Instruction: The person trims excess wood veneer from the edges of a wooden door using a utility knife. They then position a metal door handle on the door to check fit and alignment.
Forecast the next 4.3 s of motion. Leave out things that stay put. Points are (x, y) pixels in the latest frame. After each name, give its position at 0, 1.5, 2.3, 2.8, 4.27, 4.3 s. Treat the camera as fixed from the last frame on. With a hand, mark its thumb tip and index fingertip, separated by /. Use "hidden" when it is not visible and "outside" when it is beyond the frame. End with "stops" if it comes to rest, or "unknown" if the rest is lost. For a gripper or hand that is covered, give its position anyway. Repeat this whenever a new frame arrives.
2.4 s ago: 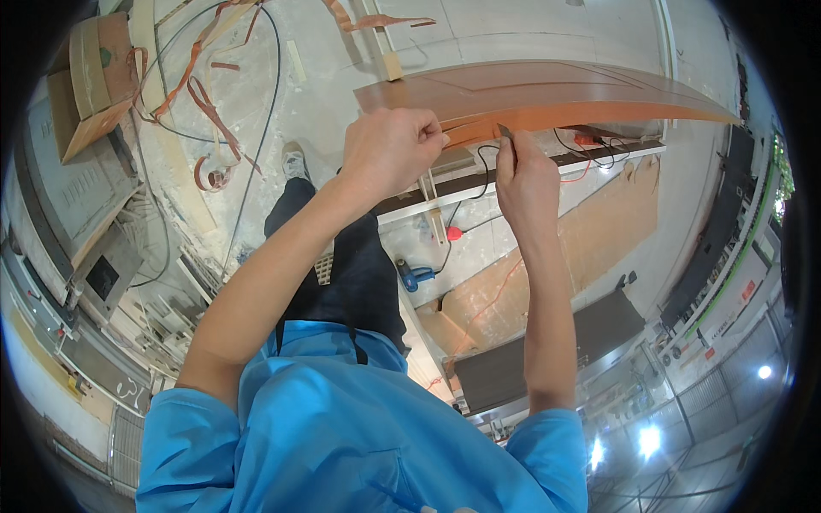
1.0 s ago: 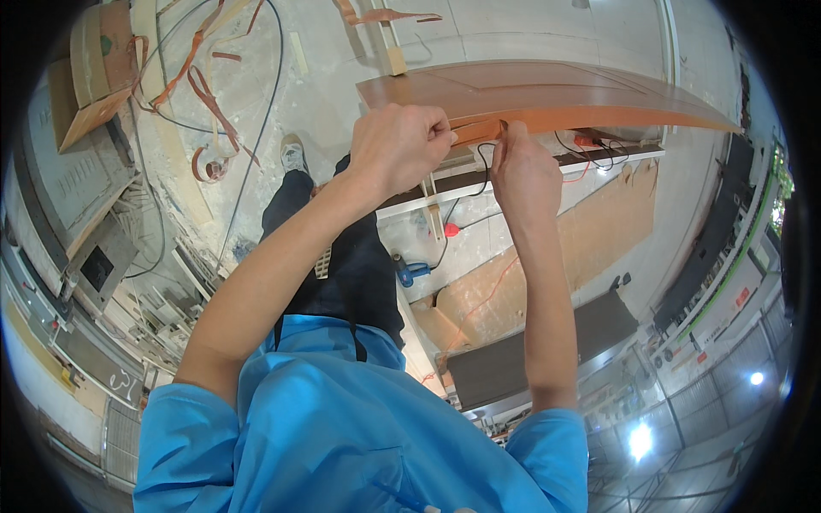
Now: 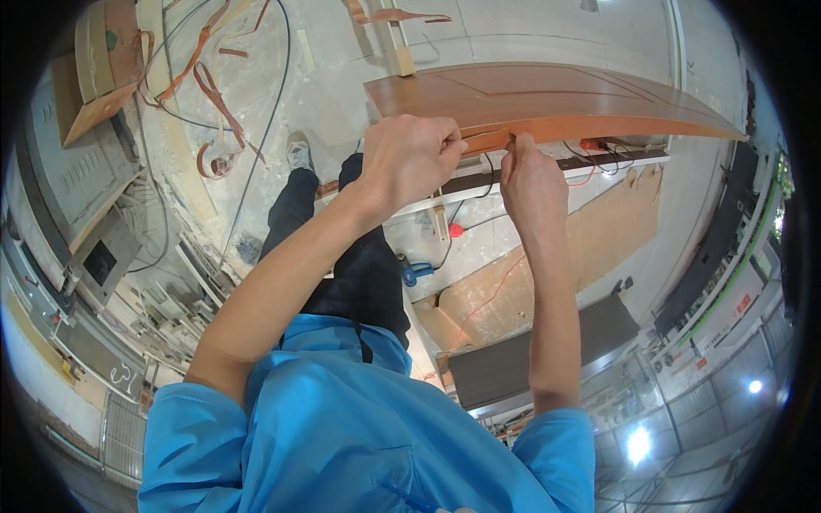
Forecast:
green utility knife: (512, 140) (569, 191) (525, 151) (582, 195) (598, 178) (598, 178)
right hand: (508, 151)/(519, 157) (556, 147)/(557, 152) (526, 152)/(525, 151) (520, 155)/(532, 159) (533, 143)/(536, 144) (533, 142)/(536, 144)

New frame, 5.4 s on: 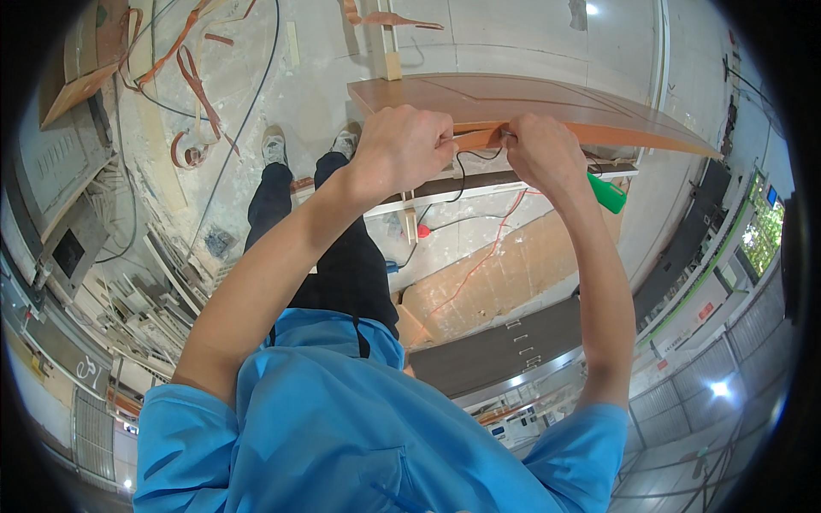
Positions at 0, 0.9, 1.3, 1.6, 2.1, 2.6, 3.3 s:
green utility knife: (585, 180) (586, 170) (579, 157) (616, 208) (565, 188) (546, 170) (561, 108)
short brown veneer strip: (472, 140) (470, 139) (467, 134) (471, 135) (469, 135) (451, 144) (409, 115)
left hand: (448, 145)/(432, 147) (447, 144)/(433, 145) (444, 141)/(428, 142) (441, 142)/(425, 144) (443, 144)/(430, 137) (425, 152)/(410, 150) (395, 121)/(383, 125)
right hand: (518, 140)/(519, 142) (518, 137)/(520, 138) (513, 137)/(511, 131) (553, 158)/(561, 154) (559, 190)/(564, 182) (511, 127)/(514, 123) (491, 97)/(497, 97)

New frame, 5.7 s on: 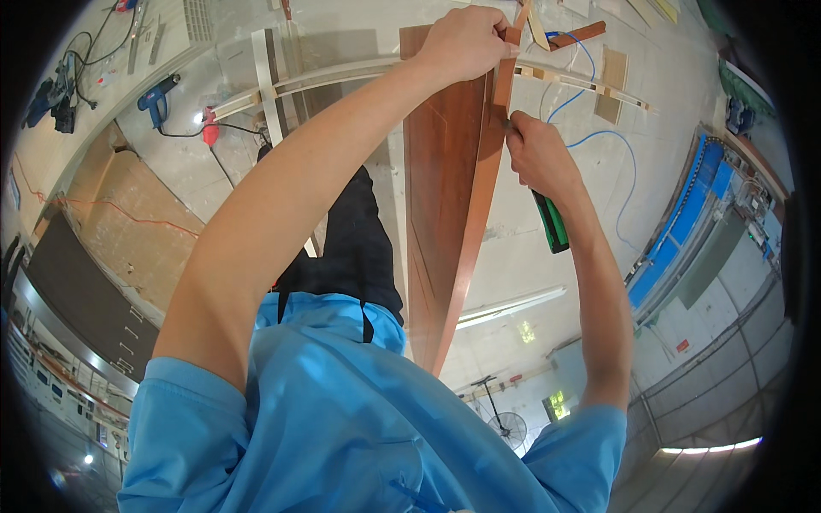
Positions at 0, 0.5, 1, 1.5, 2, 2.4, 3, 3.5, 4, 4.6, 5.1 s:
green utility knife: (540, 199) (540, 200) (539, 199) (598, 187) (490, 223) (481, 209) (463, 266) (470, 195) (432, 83) outside outside
short brown veneer strip: (505, 73) (506, 74) (506, 75) (503, 74) outside outside hidden hidden hidden hidden hidden
brown wooden door: (452, 192) (452, 192) (452, 192) (452, 192) (452, 192) (452, 192) (452, 192) (460, 214) (446, 186) (435, 140) (443, 147)
left hand: (514, 50)/(495, 42) (514, 50)/(496, 42) (519, 53)/(499, 46) (510, 45)/(498, 41) outside outside (556, 57)/(549, 56) (452, 151)/(455, 157) (450, 129)/(461, 140) (445, 146)/(448, 161) (451, 149)/(457, 158)
right hand: (512, 130)/(513, 137) (511, 134)/(511, 140) (509, 132)/(509, 137) (585, 109)/(580, 126) (512, 178)/(502, 171) (509, 172)/(497, 169) (498, 257)/(491, 247) (488, 261)/(479, 240) (452, 138)/(416, 150) (436, 6)/(400, 30) outside

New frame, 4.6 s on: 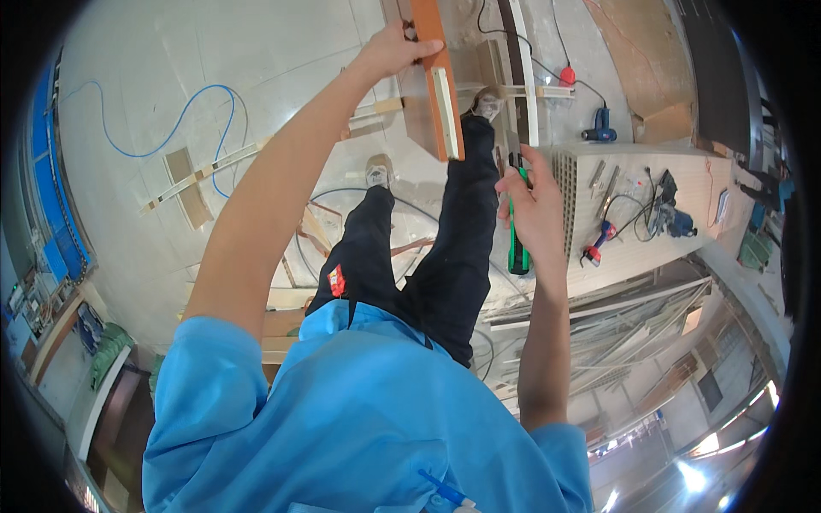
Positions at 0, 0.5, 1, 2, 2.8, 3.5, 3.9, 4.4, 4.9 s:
green utility knife: (517, 212) (478, 225) (492, 174) (486, 157) (480, 163) (484, 190) (489, 147) (488, 141) (490, 148)
brown wooden door: (426, 45) (418, 39) (417, 28) (426, 74) (426, 84) stops
left hand: (444, 46)/(409, 26) (437, 43)/(402, 30) (437, 43)/(404, 33) (455, 54)/(432, 41) (452, 49)/(422, 28) stops
right hand: (508, 171)/(515, 148) (473, 213)/(474, 201) (481, 152)/(479, 120) (470, 138)/(459, 116) (466, 141)/(456, 111) (472, 171)/(468, 138) (470, 129)/(465, 105) (468, 124)/(461, 103) (470, 129)/(460, 110)

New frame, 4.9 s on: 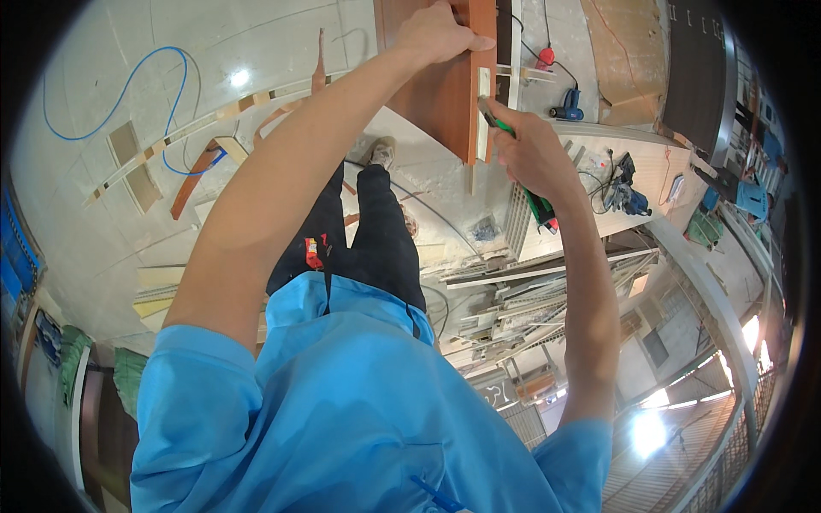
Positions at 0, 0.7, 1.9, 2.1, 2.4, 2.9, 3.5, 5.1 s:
green utility knife: (514, 154) (513, 154) (511, 165) (511, 162) (510, 167) (503, 173) (493, 195) (501, 167)
right hand: (499, 133)/(485, 108) (498, 134)/(485, 110) (495, 145)/(485, 113) (497, 146)/(487, 118) (496, 147)/(486, 112) (490, 152)/(483, 116) (484, 180)/(480, 146) (490, 145)/(486, 109)

